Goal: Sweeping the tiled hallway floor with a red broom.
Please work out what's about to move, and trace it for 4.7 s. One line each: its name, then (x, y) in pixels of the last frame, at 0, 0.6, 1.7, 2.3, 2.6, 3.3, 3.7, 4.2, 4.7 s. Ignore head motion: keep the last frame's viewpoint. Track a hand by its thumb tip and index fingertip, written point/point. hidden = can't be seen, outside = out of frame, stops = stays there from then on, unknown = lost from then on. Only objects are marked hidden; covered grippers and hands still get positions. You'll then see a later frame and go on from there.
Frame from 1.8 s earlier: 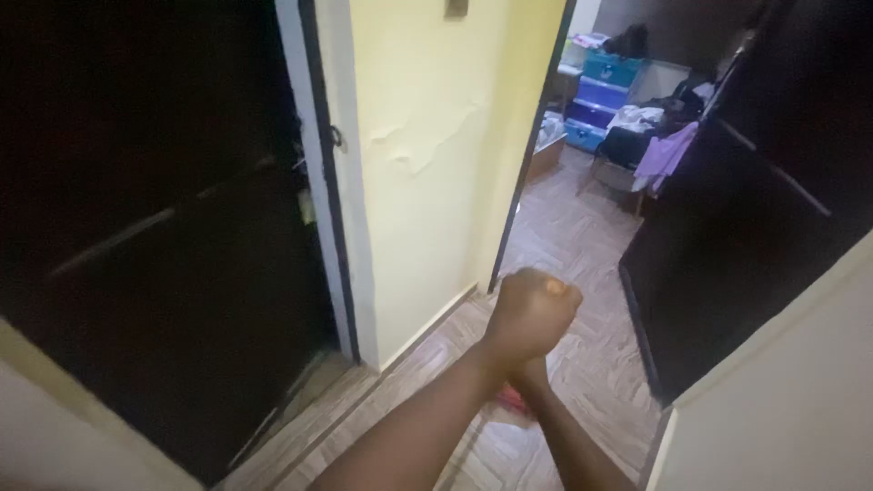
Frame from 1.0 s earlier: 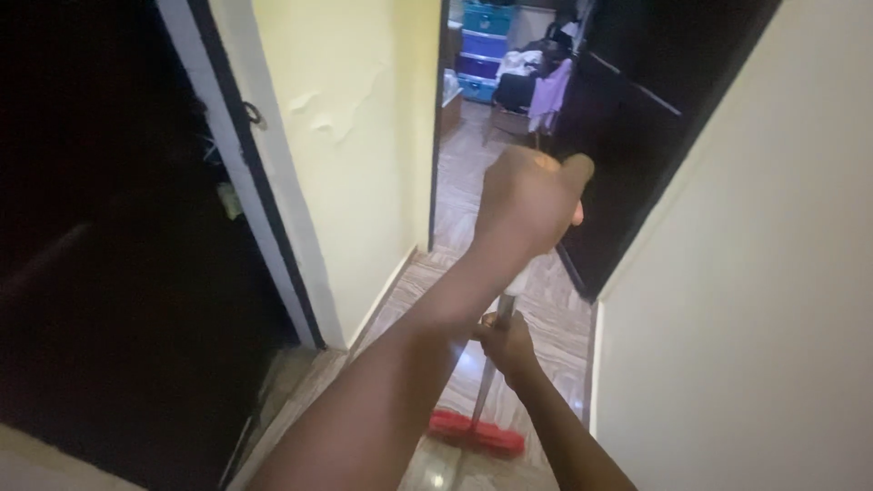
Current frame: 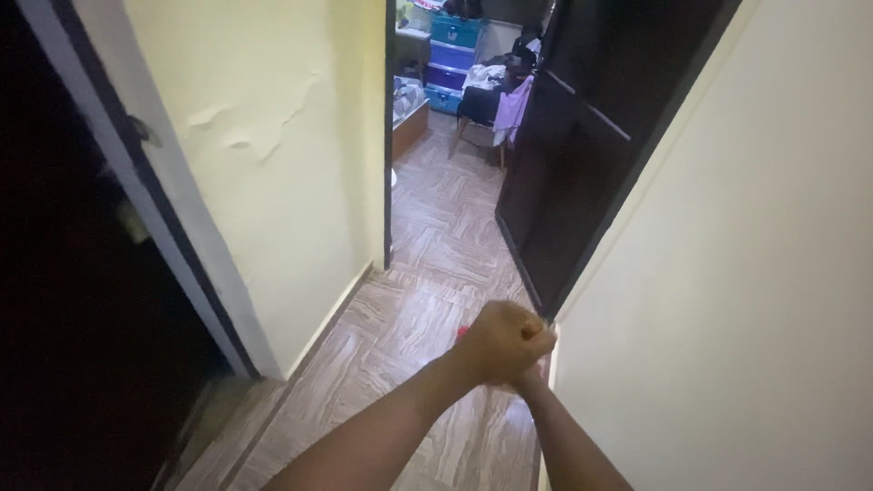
red broom with metal handle: (467, 333) (514, 416) outside outside outside outside outside hidden outside
left hand: (549, 335)/(519, 353) (610, 334)/(597, 361) outside unknown
right hand: (493, 338)/(485, 322) (504, 355)/(516, 332) outside outside outside outside outside outside outside

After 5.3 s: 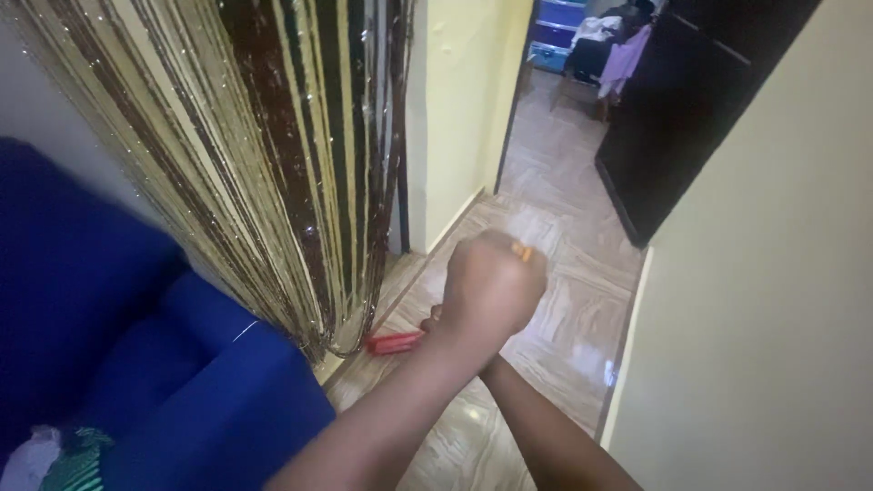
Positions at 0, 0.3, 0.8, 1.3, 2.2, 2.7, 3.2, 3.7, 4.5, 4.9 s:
red broom with metal handle: (404, 341) (463, 398) (544, 462) (597, 336) outside outside outside outside outside hidden
left hand: (529, 251)/(509, 265) (609, 200)/(574, 208) outside/(819, 238) (713, 356)/(688, 366) outside unknown
right hand: (434, 327)/(422, 321) (453, 340)/(454, 317) (556, 338)/(570, 313) (625, 342)/(600, 324) (549, 483)/(563, 485) outside outside outside outside outside

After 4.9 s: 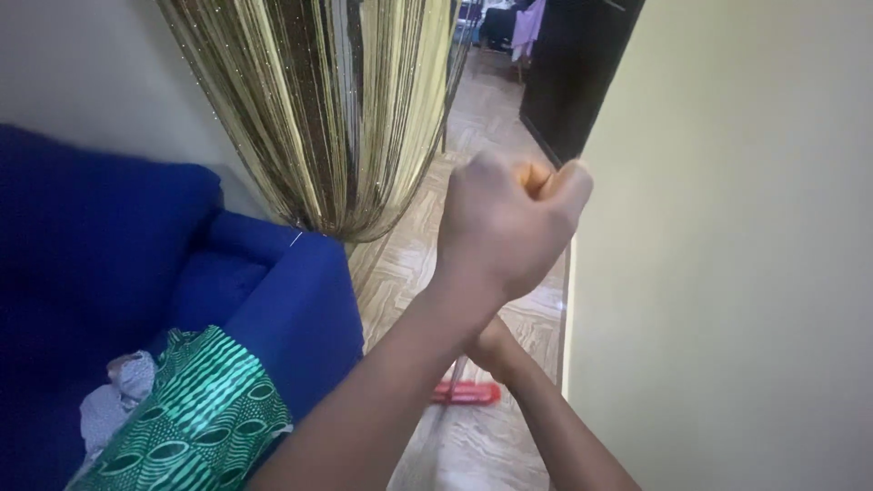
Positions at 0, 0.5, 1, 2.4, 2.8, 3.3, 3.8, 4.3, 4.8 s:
red broom with metal handle: (456, 381) (421, 428) (394, 327) (435, 351) (479, 390) (434, 413) (376, 384) (407, 474) (418, 389)
left hand: (576, 175)/(544, 232) (590, 225)/(544, 288) (527, 264)/(496, 295) (560, 355)/(522, 379) (564, 275)/(532, 322) (509, 137)/(486, 230) (487, 261)/(477, 307) (526, 155)/(504, 242) (566, 297)/(536, 337)
right hand: (440, 320)/(436, 310) (436, 370)/(440, 379) (457, 306)/(446, 295) (522, 317)/(497, 322) (467, 378)/(465, 367) (407, 367)/(429, 368) (421, 346)/(409, 339) (385, 377)/(392, 355) (452, 358)/(446, 351)

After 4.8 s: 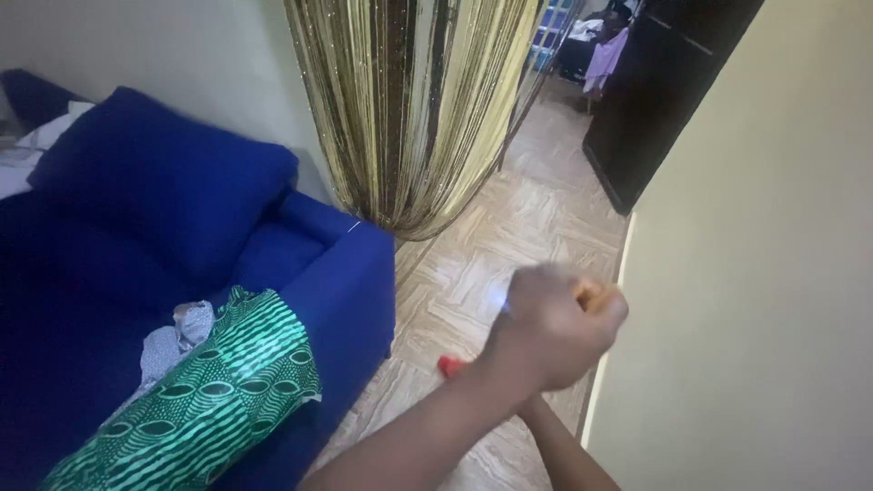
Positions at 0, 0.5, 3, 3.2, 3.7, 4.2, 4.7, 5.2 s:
red broom with metal handle: (453, 367) (492, 389) (624, 315) (612, 320) (642, 325) (679, 330) (570, 340) (599, 409)
left hand: (619, 292)/(583, 326) (710, 149)/(666, 216) (819, 178)/(773, 234) (781, 207)/(743, 250) (746, 279)/(715, 309) outside/(834, 272) (729, 333)/(689, 349) (838, 239)/(785, 290)
right hand: (485, 352)/(480, 345) (477, 342)/(482, 338) (563, 322)/(571, 333) (557, 313)/(571, 325) (660, 275)/(666, 293) (648, 269)/(662, 267) (601, 341)/(598, 318) (575, 340)/(587, 357)

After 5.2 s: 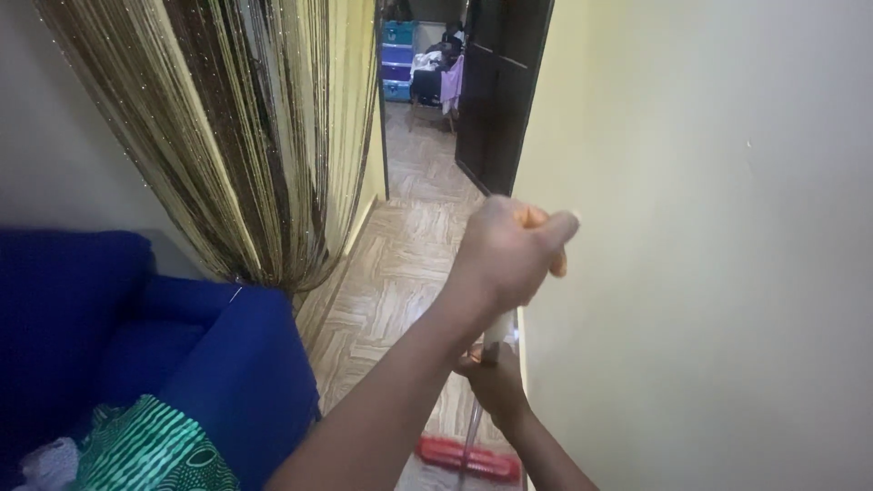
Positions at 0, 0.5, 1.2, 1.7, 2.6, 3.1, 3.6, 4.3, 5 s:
red broom with metal handle: (475, 420) (475, 382) (462, 412) (457, 410) (448, 407) (401, 364) (411, 420) (439, 346) (433, 285)
left hand: (570, 225)/(552, 274) (548, 263)/(528, 298) (538, 203)/(522, 258) (513, 284)/(496, 312) (524, 205)/(504, 258) (500, 308)/(484, 327) (483, 193)/(468, 244) (494, 244)/(481, 263) (472, 266)/(457, 281)
right hand: (458, 356)/(474, 368) (457, 338)/(467, 313) (438, 349)/(445, 357) (446, 342)/(454, 329) (432, 339)/(450, 356) (434, 354)/(432, 329) (396, 362)/(422, 374) (415, 352)/(431, 369) (408, 298)/(409, 296)

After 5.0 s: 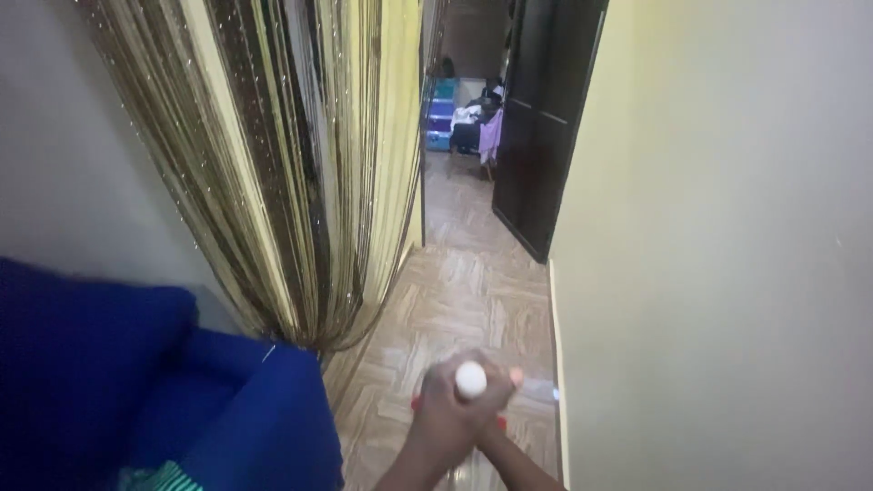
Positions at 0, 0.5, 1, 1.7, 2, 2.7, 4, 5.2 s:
red broom with metal handle: (471, 381) (473, 365) (515, 427) (469, 471) (484, 490) (563, 462) (457, 449) outside
left hand: (517, 377)/(499, 390) (508, 340)/(494, 358) (507, 313)/(492, 353) (555, 251)/(540, 314) (585, 268)/(566, 330) (548, 363)/(530, 392) (570, 431)/(551, 452) (472, 374)/(440, 454)
right hand: (441, 384)/(442, 380) (474, 346)/(472, 352) unknown

